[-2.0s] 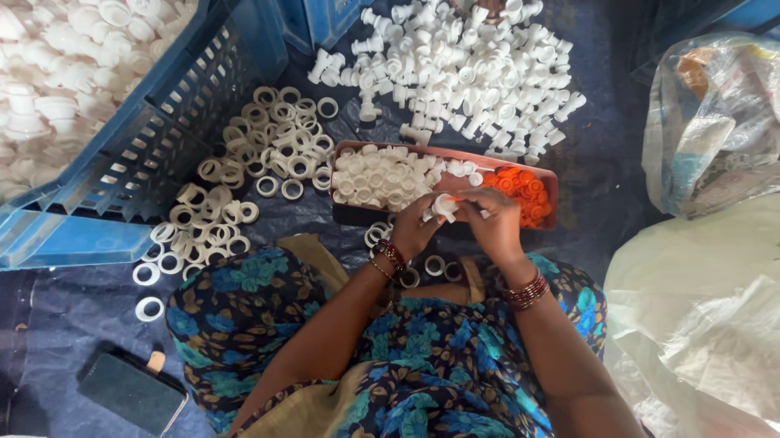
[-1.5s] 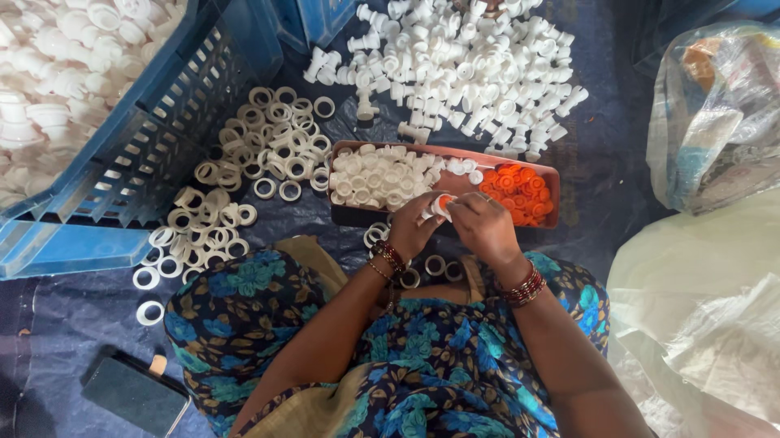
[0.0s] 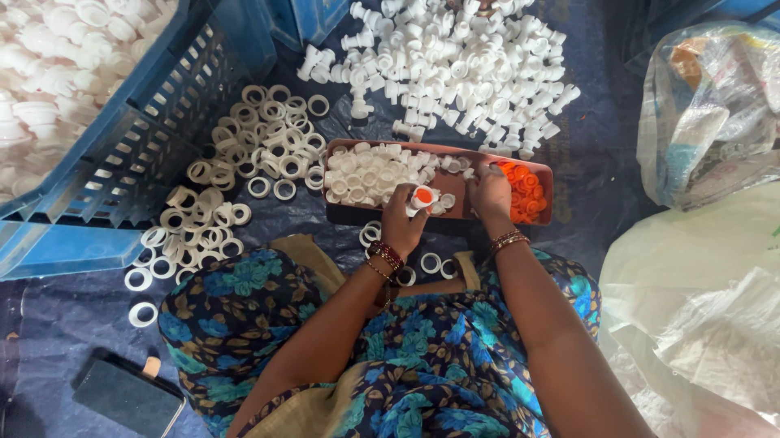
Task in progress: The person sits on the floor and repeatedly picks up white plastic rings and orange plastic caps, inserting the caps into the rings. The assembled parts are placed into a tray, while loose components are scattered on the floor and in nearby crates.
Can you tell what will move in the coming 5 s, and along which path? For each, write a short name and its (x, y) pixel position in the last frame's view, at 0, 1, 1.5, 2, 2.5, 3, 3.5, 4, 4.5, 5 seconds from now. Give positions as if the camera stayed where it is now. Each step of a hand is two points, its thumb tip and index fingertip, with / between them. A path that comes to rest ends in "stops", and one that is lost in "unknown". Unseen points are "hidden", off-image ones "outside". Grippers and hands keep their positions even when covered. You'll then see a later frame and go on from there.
white plastic tap piece with lever: (420, 200) (432, 200) (414, 172) (420, 174) (444, 197) (446, 196) (444, 201) stops
left hand: (428, 207)/(416, 188) (425, 211)/(428, 184) (423, 174)/(416, 159) (424, 176)/(424, 164) (444, 204)/(438, 189) (443, 206)/(444, 183) (434, 208)/(432, 190) (435, 211)/(433, 194) (434, 211)/(432, 198) (431, 209)/(428, 198)
right hand: (468, 177)/(478, 174) (448, 196)/(451, 190) (426, 227)/(419, 215) (429, 240)/(422, 217) (452, 210)/(448, 182) (462, 202)/(456, 172) (454, 218)/(454, 179) (448, 218)/(450, 182) (446, 208)/(452, 195) (447, 219)/(446, 191)

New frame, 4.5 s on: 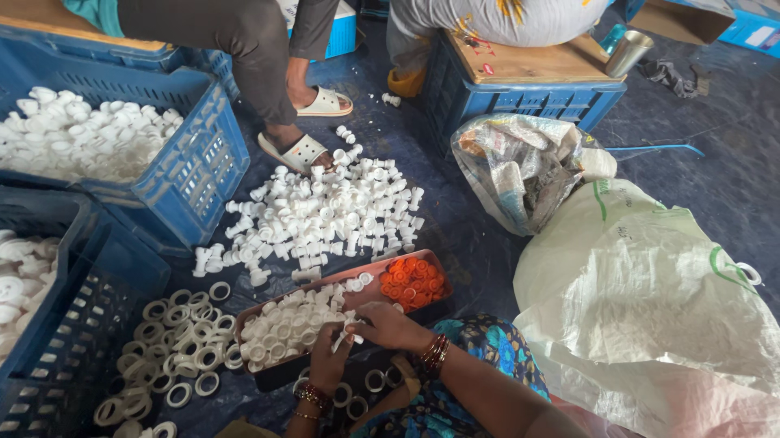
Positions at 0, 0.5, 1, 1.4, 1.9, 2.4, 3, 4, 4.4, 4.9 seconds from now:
white plastic tap piece with lever: hidden hidden hidden hidden hidden hidden (320, 319) (331, 325) (339, 320) (331, 327)
left hand: (352, 336)/(346, 326) (349, 336)/(343, 327) (355, 339)/(346, 331) (355, 344)/(345, 336) (337, 321)/(301, 312) (328, 308)/(314, 309) (332, 311)/(309, 306) (336, 328)/(326, 325) (344, 329)/(336, 311) (344, 334)/(339, 313)
right hand: (352, 329)/(356, 315) (352, 339)/(342, 316) (352, 333)/(356, 324) (352, 340)/(351, 329) (315, 288)/(324, 273) (264, 266)/(265, 263) (302, 257)/(312, 255) (391, 285)/(397, 283) (381, 284)/(383, 279) (336, 323)/(329, 321)

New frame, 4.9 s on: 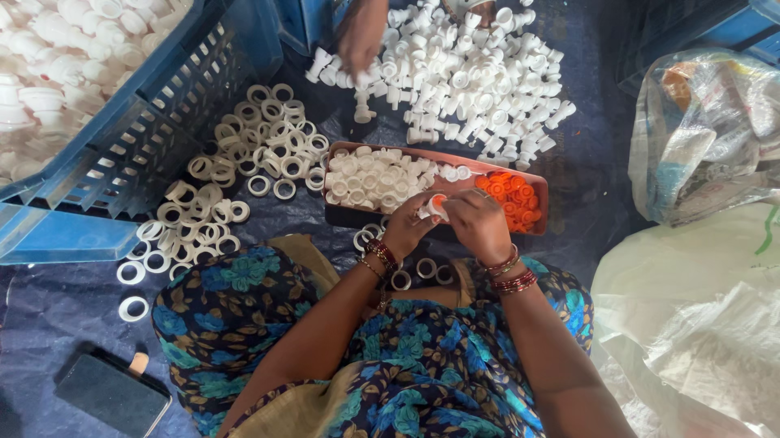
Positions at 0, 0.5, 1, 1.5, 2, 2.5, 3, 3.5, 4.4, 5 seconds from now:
white plastic tap piece with lever: (434, 207) (432, 205) (422, 205) (422, 205) (427, 205) (433, 208) (415, 197) (425, 198) (437, 208) (434, 204)
white plastic ring: (427, 268) (427, 268) (427, 268) (427, 268) (427, 268) (427, 268) (427, 268) (450, 204) (442, 206) hidden
small white plastic plug: hidden hidden hidden (447, 197) (430, 200) hidden hidden hidden hidden hidden
left hand: (439, 219)/(441, 197) (439, 216)/(437, 193) (432, 214)/(418, 192) (432, 214)/(418, 193) (433, 215)/(424, 193) (434, 220)/(435, 196) (418, 199)/(417, 186) (429, 205)/(425, 185) (440, 219)/(433, 198) (434, 216)/(425, 195)
right hand: (448, 207)/(445, 202) (448, 214)/(440, 203) (474, 189)/(475, 179) (445, 202)/(451, 191) (446, 205)/(436, 190) (449, 208)/(449, 200) (431, 255)/(429, 236) (454, 209)/(455, 206) (448, 213)/(446, 184) (443, 216)/(439, 185)

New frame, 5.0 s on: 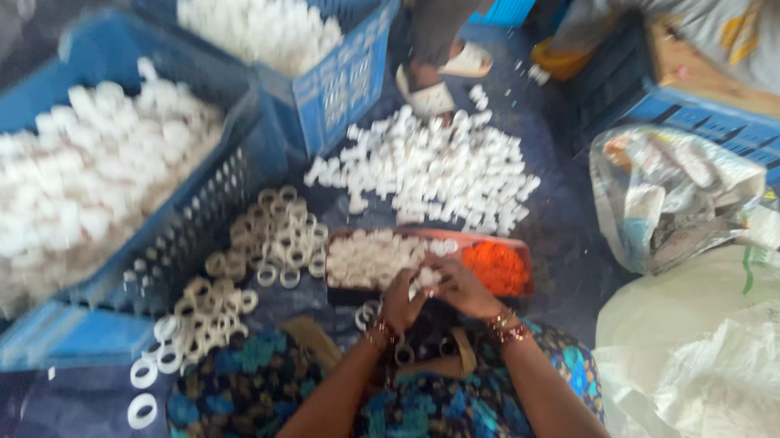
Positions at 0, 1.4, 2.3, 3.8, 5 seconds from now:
left hand: (427, 290)/(418, 272) (430, 294)/(421, 286) (427, 294)/(416, 289) (429, 273)/(421, 260) (433, 278)/(425, 276)
right hand: (434, 290)/(427, 262) (431, 295)/(427, 277) (428, 295)/(425, 279) (399, 207)/(394, 201) (493, 254)/(493, 255)

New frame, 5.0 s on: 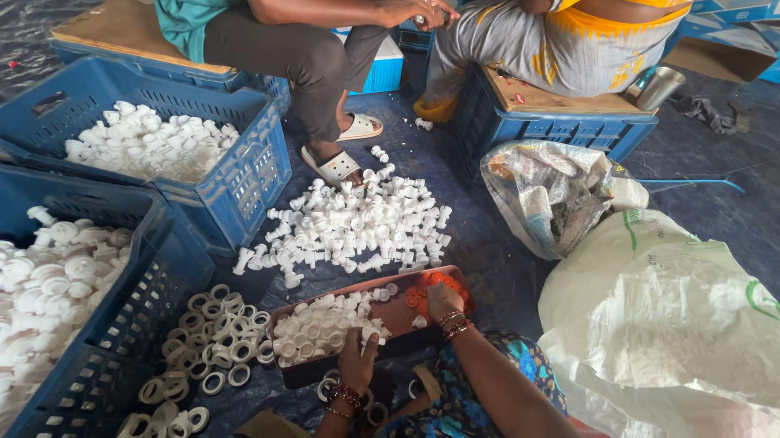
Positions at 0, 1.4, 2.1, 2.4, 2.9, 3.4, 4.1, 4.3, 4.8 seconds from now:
white plastic tap piece with lever: (370, 333) (365, 332) (365, 342) (364, 344) (362, 338) (362, 337) (362, 334) (363, 336) (341, 334)
orange plastic cap: hidden (376, 315) (369, 339) (368, 341) (364, 334) (364, 333) hidden hidden hidden
small white plastic plug: (419, 321) (419, 321) (419, 321) (419, 321) (419, 321) (402, 324) (375, 328) hidden hidden
left hand: (376, 334)/(369, 334) (376, 342)/(360, 329) (376, 350)/(361, 331) (378, 349)/(362, 333) (376, 340)/(358, 328) (376, 340)/(357, 327) (372, 343)/(355, 328) (373, 343)/(357, 325) (349, 331)/(342, 324)
right hand: (428, 291)/(430, 291) (389, 318)/(385, 312) (377, 335)/(373, 330) (374, 338)/(371, 332) (406, 308)/(406, 303) (403, 323)/(405, 316) (375, 330)/(371, 324) (376, 330)/(373, 325) (380, 352)/(383, 349)

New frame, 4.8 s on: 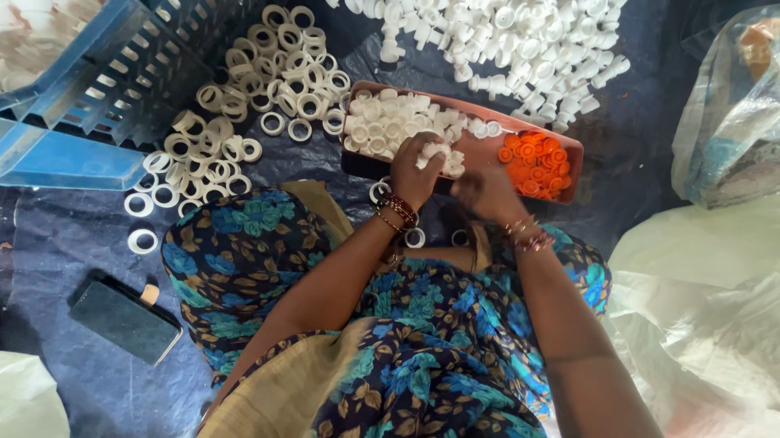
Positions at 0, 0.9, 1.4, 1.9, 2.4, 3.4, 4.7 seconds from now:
white plastic tap piece with lever: (433, 153) (445, 157) (450, 171) (456, 171) stops
white plastic ring: (461, 238) (488, 178) hidden hidden hidden hidden hidden
left hand: (444, 155)/(440, 143) (450, 163)/(450, 153) (455, 171)/(450, 159) (453, 174)/(449, 166) (456, 179)/(449, 169) stops
right hand: (459, 192)/(461, 190) (482, 177)/(486, 170) (465, 175)/(463, 156) (466, 181)/(465, 152) (468, 187)/(464, 158) (468, 179)/(474, 176) (469, 180)/(470, 152)

